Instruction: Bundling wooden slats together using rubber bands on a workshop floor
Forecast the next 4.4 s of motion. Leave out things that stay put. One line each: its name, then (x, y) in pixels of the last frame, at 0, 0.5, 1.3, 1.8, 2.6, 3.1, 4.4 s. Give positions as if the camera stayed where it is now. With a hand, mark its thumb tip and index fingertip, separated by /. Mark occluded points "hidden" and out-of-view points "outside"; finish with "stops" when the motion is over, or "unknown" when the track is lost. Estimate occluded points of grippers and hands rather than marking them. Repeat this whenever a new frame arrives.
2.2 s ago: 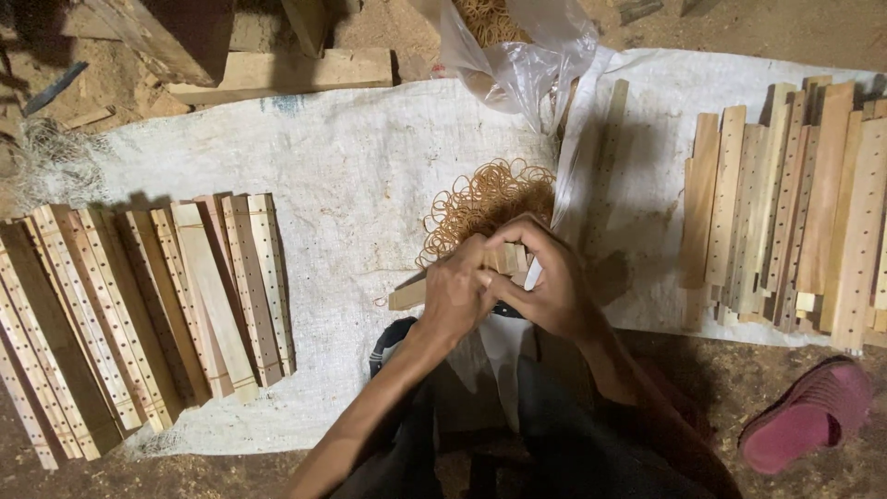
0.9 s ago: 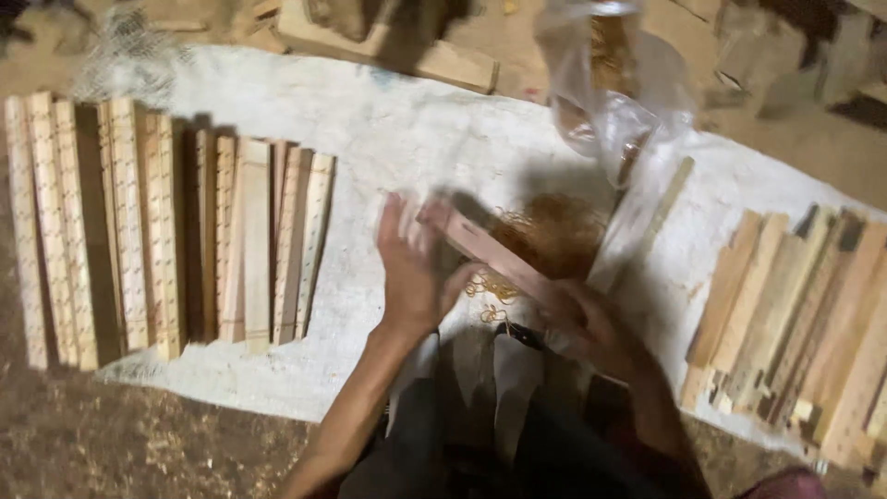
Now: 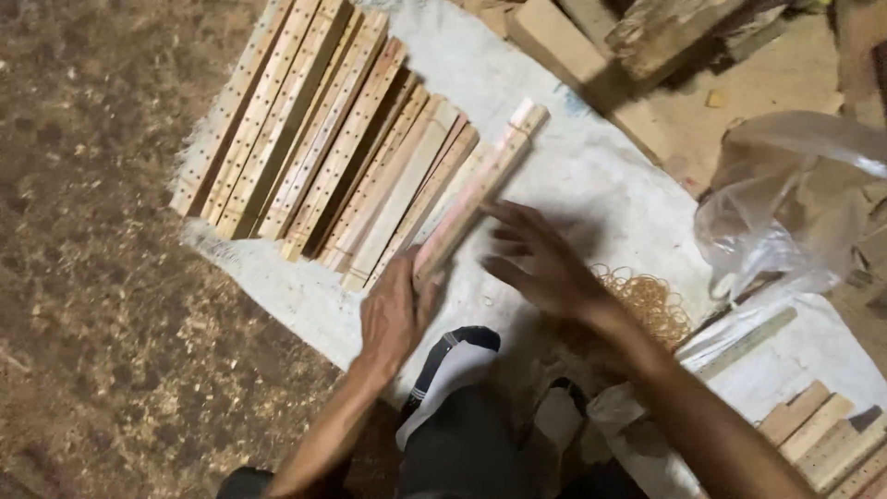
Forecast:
pinkish wooden slat bundle: (471, 198) (383, 187) (427, 178) stops
tan drilled wooden slat bundle: (802, 447) (802, 447) (802, 447) (802, 447) (802, 447) (792, 431) (789, 404)
left hand: (438, 283)/(424, 251) (351, 271)/(345, 232) (591, 303)/(608, 279) (735, 415)/(754, 403) outside/(799, 475) outside/(795, 489) outside/(818, 454)
right hand: (481, 262)/(479, 205) (364, 233)/(364, 194) (622, 322)/(625, 279) (717, 404)/(718, 373) (802, 482)/(842, 492) (768, 471)/(769, 469) (746, 485)/outside

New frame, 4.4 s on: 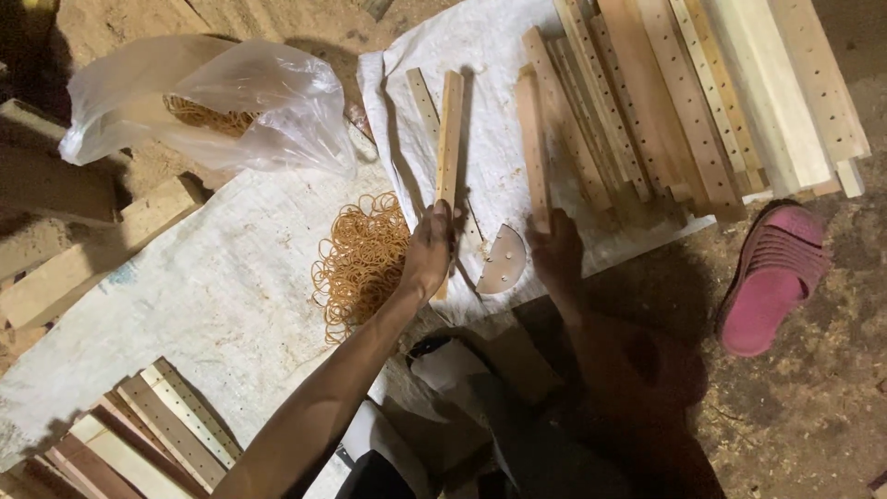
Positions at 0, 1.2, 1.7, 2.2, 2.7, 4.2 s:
tan drilled wooden slat bundle: (448, 173) (331, 240) (275, 327) (272, 345) (283, 350) (332, 339)
left hand: (452, 199)/(451, 209) (335, 251)/(339, 247) (234, 288)/(249, 275) (231, 302)/(200, 281) (248, 303)/(220, 287) (346, 311)/(327, 288)
right hand: (525, 233)/(542, 226) (367, 302)/(361, 255) (350, 349)/(336, 320) (370, 283)/(364, 273) (370, 272)/(369, 269) (320, 351)/(325, 349)

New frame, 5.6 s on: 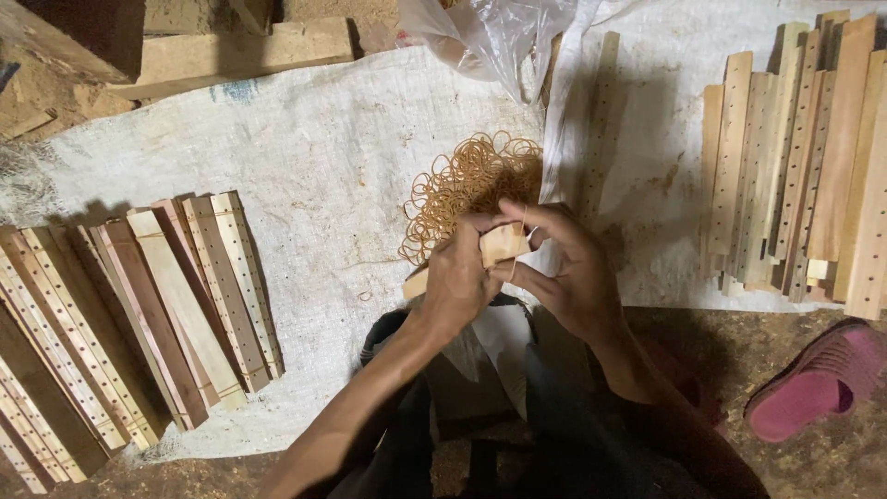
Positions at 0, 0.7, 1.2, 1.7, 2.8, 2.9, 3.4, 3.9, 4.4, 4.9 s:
tan drilled wooden slat bundle: (468, 259) (427, 226) (484, 228) (470, 261) (481, 257) (481, 260) (475, 276) (442, 256) (443, 246) (451, 245)
left hand: (501, 256)/(488, 229) (371, 164)/(387, 154) (457, 207)/(388, 160) (505, 256)/(496, 235) (497, 251)/(489, 245) (505, 269)/(501, 247) (502, 263)/(503, 248) (476, 234)/(472, 230) (473, 221)/(473, 217) (480, 223)/(478, 214)
right hand: (490, 277)/(510, 200) (478, 299)/(477, 252) (533, 239)/(547, 205) (489, 245)/(493, 213) (476, 245)/(500, 220) (492, 244)/(510, 221) (501, 251)/(514, 226) (503, 203)/(504, 176) (507, 215)/(509, 213) (525, 200)/(525, 200)

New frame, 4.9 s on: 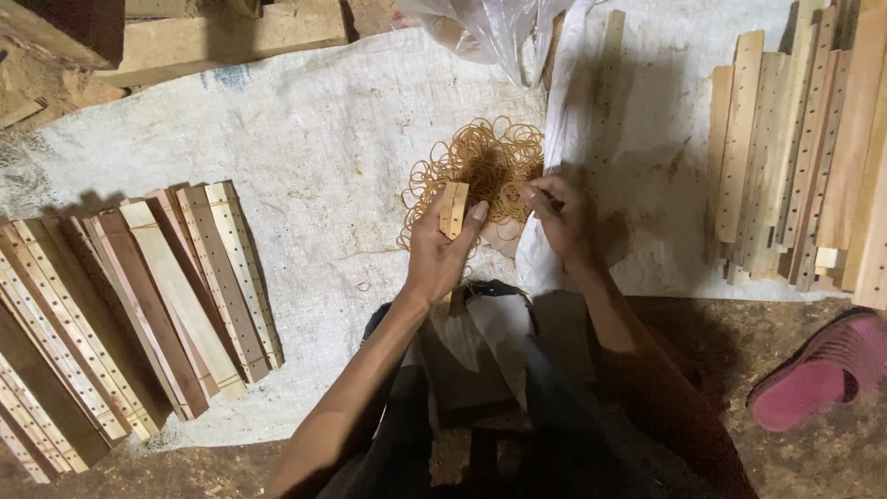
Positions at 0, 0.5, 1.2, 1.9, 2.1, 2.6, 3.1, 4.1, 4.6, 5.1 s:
tan drilled wooden slat bundle: (450, 236) (481, 247) (447, 226) (488, 247) (487, 255) (490, 250) (500, 236) (441, 186) (280, 283) (154, 347)
left hand: (481, 213)/(479, 204) (519, 237)/(510, 226) (470, 205)/(464, 186) (518, 245)/(503, 225) (511, 260)/(506, 235) (513, 254)/(509, 216) (497, 258)/(486, 247) (421, 212)/(391, 185) (270, 331)/(243, 322) (143, 392)/(100, 398)
right hand: (527, 189)/(527, 189) (502, 210)/(501, 219) (500, 284)/(515, 292) (489, 260)/(506, 188) (498, 269)/(505, 218) (493, 263)/(496, 228) (492, 250)/(497, 213) (438, 196)/(436, 179) (221, 326)/(254, 286) (127, 348)/(130, 325)

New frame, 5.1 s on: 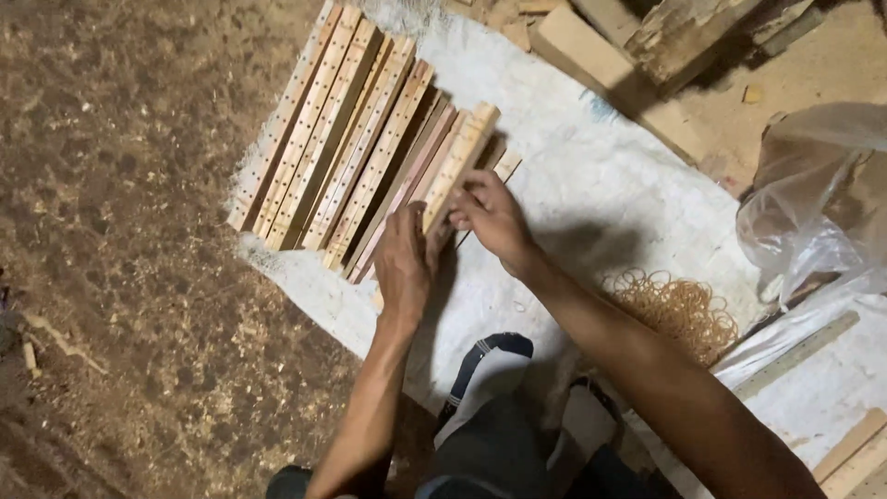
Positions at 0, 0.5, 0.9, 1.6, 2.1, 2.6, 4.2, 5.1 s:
tan drilled wooden slat bundle: (438, 201) (410, 191) (840, 358) stops
left hand: (442, 228)/(426, 206) (428, 221)/(420, 206) (606, 265)/(611, 256) (806, 455)/(810, 443) outside outside outside outside
right hand: (458, 192)/(463, 179) (433, 225)/(436, 190) (583, 270)/(583, 245) (836, 413)/(845, 393) outside/(886, 498) outside outside outside

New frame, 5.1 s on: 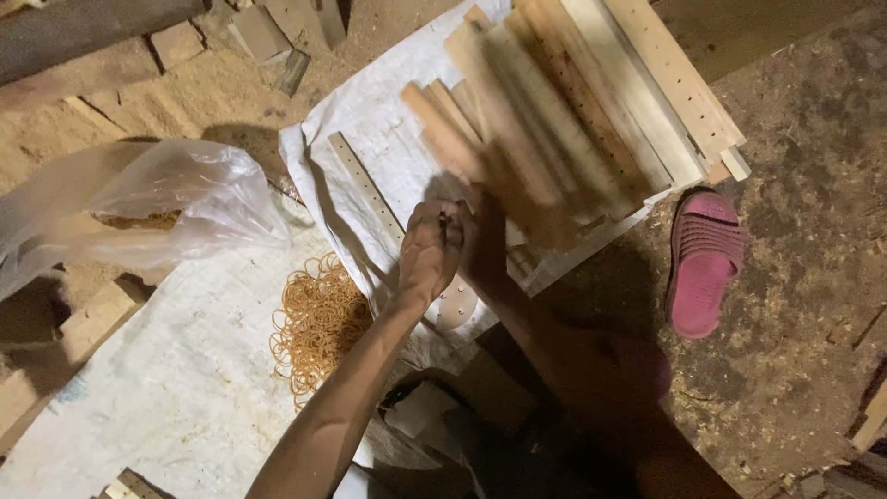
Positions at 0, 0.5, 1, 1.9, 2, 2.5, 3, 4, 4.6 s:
pale cream drilled wooden slat: hidden (402, 163) (403, 182) (346, 211) (345, 208) (264, 256) (94, 350) (278, 366) (248, 382)
light orange drilled wooden slat: hidden (384, 167) (384, 167) (384, 193) (384, 193) (319, 214) (157, 343) (261, 384) (219, 403)
left hand: (438, 210)/(448, 192) (443, 224)/(440, 211) (423, 244)/(397, 216) (368, 233)/(373, 242) (366, 233)/(372, 244) (280, 263)/(316, 265) (157, 372)/(173, 339) (340, 392)/(311, 370) (313, 399)/(312, 371)
right hand: (455, 199)/(467, 180) (460, 189)/(462, 183) (426, 231)/(425, 214) (398, 248)/(410, 212) (406, 245)/(411, 213) (377, 240)/(373, 239) (284, 348)/(270, 305) (295, 292)/(294, 284) (246, 352)/(230, 301)

